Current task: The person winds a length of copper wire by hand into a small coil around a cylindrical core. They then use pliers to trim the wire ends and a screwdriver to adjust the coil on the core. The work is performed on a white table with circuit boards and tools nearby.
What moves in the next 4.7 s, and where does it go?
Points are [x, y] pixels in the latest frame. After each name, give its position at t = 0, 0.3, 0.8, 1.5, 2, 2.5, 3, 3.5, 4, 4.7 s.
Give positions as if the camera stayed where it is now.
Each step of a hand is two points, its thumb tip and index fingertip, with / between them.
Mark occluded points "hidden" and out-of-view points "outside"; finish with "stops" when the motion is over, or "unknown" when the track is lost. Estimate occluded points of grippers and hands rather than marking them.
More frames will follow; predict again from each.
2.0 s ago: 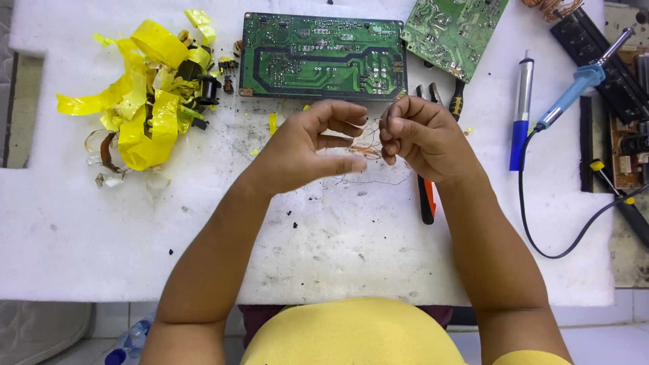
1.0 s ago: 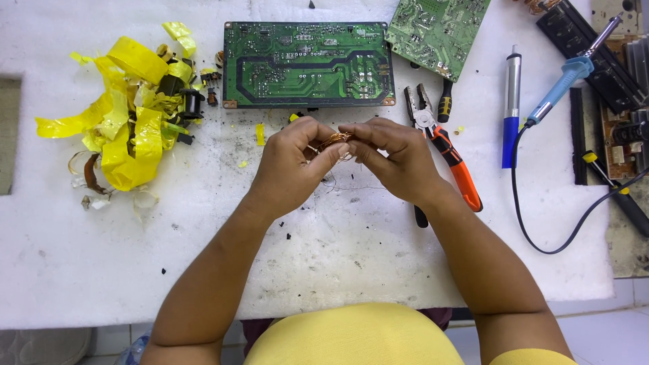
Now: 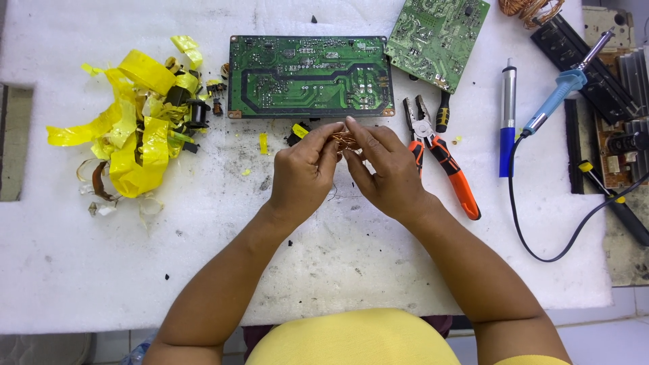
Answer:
small copper wire coil: [344, 142] [348, 142] [340, 152] [354, 170] [360, 174] [364, 161] [362, 158] [356, 147] [351, 143] [346, 152]
left hand: [335, 141]/[342, 123] [345, 151]/[346, 138] [350, 154]/[347, 148] [354, 180]/[351, 175] [358, 175]/[359, 177] [359, 164]/[353, 136] [355, 159]/[359, 141] [347, 142]/[352, 134] [341, 140]/[347, 128] [346, 152]/[348, 138]
right hand: [348, 151]/[347, 119] [355, 147]/[350, 119] [362, 150]/[341, 131] [358, 167]/[344, 154] [367, 167]/[353, 152] [371, 155]/[356, 141] [367, 146]/[356, 135] [370, 142]/[357, 132] [362, 140]/[357, 125] [355, 149]/[341, 134]

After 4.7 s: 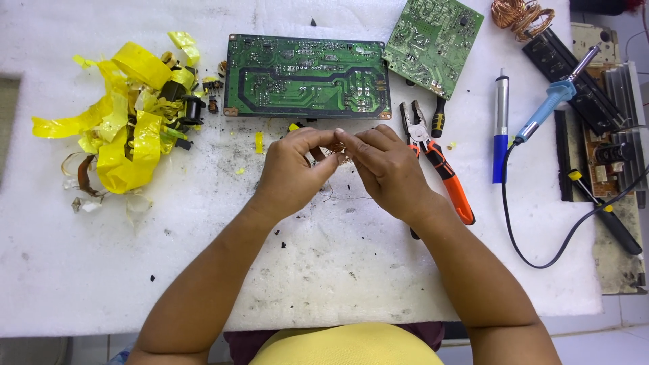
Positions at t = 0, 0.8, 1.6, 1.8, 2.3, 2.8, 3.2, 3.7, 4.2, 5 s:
small copper wire coil: [343, 153] [325, 135] [336, 129] [337, 124] [345, 144] [342, 137] [342, 135] [355, 150] [351, 156] [348, 162]
thin loose copper wire strand: [351, 199] [351, 199] [342, 178] [346, 167] [353, 175] [359, 183] [360, 169] [374, 167] [355, 181] [354, 181]
left hand: [342, 154]/[345, 140] [315, 128]/[319, 125] [333, 136]/[333, 127] [323, 131]/[334, 119] [338, 143]/[349, 141] [345, 150]/[347, 131] [344, 151]/[346, 129] [343, 149]/[351, 142] [346, 153]/[348, 148] [346, 160]/[349, 150]
right hand: [352, 151]/[338, 135] [368, 153]/[361, 129] [338, 161]/[345, 179] [350, 152]/[341, 155] [344, 156]/[347, 147] [367, 141]/[373, 157] [368, 153]/[384, 168] [374, 141]/[375, 140] [359, 149]/[352, 147] [354, 152]/[352, 153]

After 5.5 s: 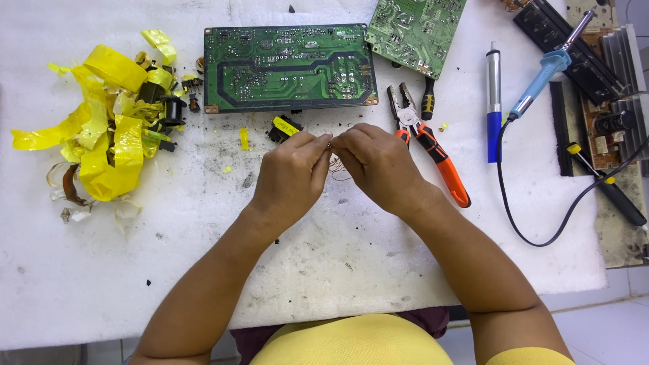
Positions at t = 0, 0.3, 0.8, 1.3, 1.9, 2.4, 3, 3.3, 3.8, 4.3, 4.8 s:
small copper wire coil: [335, 158] [331, 161] [330, 154] [327, 167] [333, 147] [314, 123] [337, 157] [333, 152] [331, 127] [323, 126] [320, 135]
thin loose copper wire strand: [341, 178] [343, 181] [338, 176] [341, 190] [348, 177] [341, 168] [358, 175] [347, 182] [342, 159] [336, 137] [342, 138]
left hand: [328, 150]/[333, 140] [323, 157]/[330, 148] [324, 149]/[331, 142] [330, 174]/[331, 169] [333, 147]/[337, 151] [310, 125]/[315, 126] [328, 145]/[336, 146] [319, 135]/[329, 135] [326, 133]/[328, 128] [304, 119]/[307, 109] [312, 126]/[317, 118]
right hand: [338, 145]/[336, 146] [338, 145]/[333, 149] [332, 144]/[328, 142] [332, 161]/[323, 163] [338, 148]/[329, 118] [354, 142]/[344, 135] [346, 150]/[338, 149] [331, 164]/[325, 162] [326, 139]/[331, 135] [352, 147]/[358, 160] [375, 113]/[353, 118]

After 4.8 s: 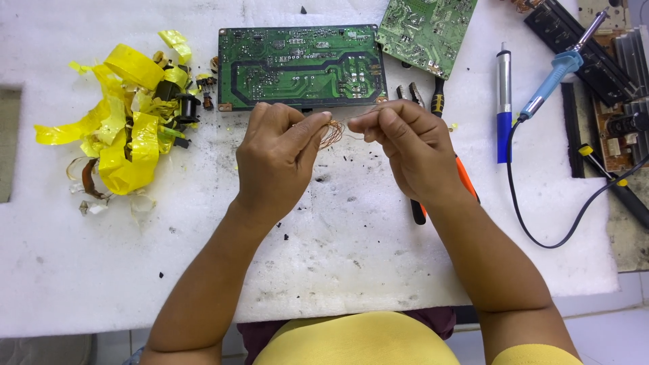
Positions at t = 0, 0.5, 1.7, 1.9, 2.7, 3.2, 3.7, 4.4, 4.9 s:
small copper wire coil: [331, 133] [347, 154] [344, 121] [345, 122] [344, 128] [337, 128] [328, 127] [337, 139] [343, 126]
thin loose copper wire strand: [353, 136] [373, 131] hidden hidden hidden [351, 138] [370, 152] hidden hidden
left hand: [323, 124]/[328, 116] [343, 140]/[346, 136] [337, 131]/[336, 121] [336, 133]/[337, 123] [338, 130]/[346, 123] [331, 125]/[337, 120] [321, 122]/[325, 117] [322, 130]/[325, 116] [326, 131]/[325, 112]
right hand: [385, 111]/[363, 116] [372, 120]/[366, 113] [334, 143]/[337, 130] [342, 138]/[342, 130] [348, 141]/[350, 144] [354, 139]/[361, 153] [372, 135]/[360, 131] [344, 157]/[344, 115] [349, 141]/[333, 147]

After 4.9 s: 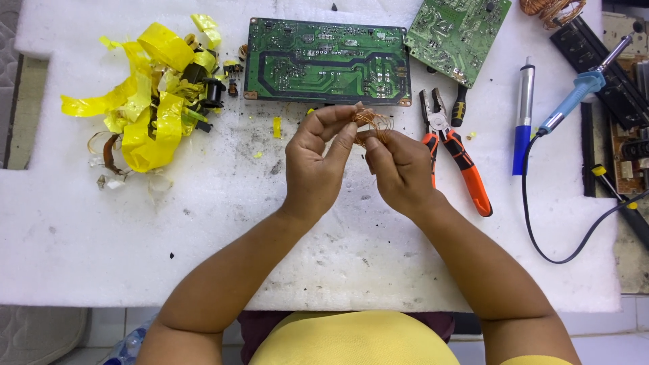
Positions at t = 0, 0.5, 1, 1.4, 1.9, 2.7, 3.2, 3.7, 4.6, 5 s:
small copper wire coil: [369, 124] [360, 125] [366, 121] [361, 134] [356, 131] [359, 142] [359, 137] [353, 138] [366, 131] [355, 146]
left hand: [354, 127]/[354, 108] [356, 132]/[344, 96] [361, 135]/[360, 109] [348, 127]/[366, 107] [348, 121]/[355, 115] [358, 134]/[358, 127] [356, 142]/[356, 140] [364, 142]/[353, 148] [361, 129]/[362, 125] [366, 142]/[365, 137]
right hand: [373, 139]/[356, 144] [362, 137]/[386, 114] [368, 131]/[372, 131] [386, 131]/[385, 132] [383, 147]/[375, 138] [373, 141]/[366, 137] [355, 147]/[362, 132] [361, 144]/[364, 143] [384, 131]/[384, 133] [393, 132]/[390, 129]

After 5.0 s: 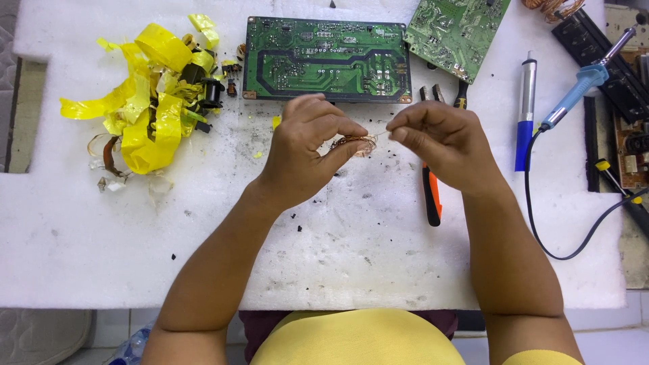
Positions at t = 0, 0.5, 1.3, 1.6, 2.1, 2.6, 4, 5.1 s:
small copper wire coil: [355, 145] [359, 145] [367, 128] [373, 141] [376, 152] [372, 143] [369, 130] [348, 113]
thin loose copper wire strand: [380, 134] hidden hidden hidden hidden [392, 124] hidden hidden
left hand: [366, 141]/[365, 135] [355, 131]/[351, 123] [366, 130]/[359, 114] [365, 130]/[373, 117] [368, 138]/[368, 134] [357, 134]/[359, 128] [364, 129]/[362, 121] [339, 113]/[339, 108]
right hand: [394, 130]/[390, 127] [363, 166]/[358, 157] [370, 132]/[371, 131] [388, 130]/[390, 149] [387, 122]/[393, 127] [406, 117]/[403, 110] [378, 131]/[386, 131] [371, 144]/[378, 134]

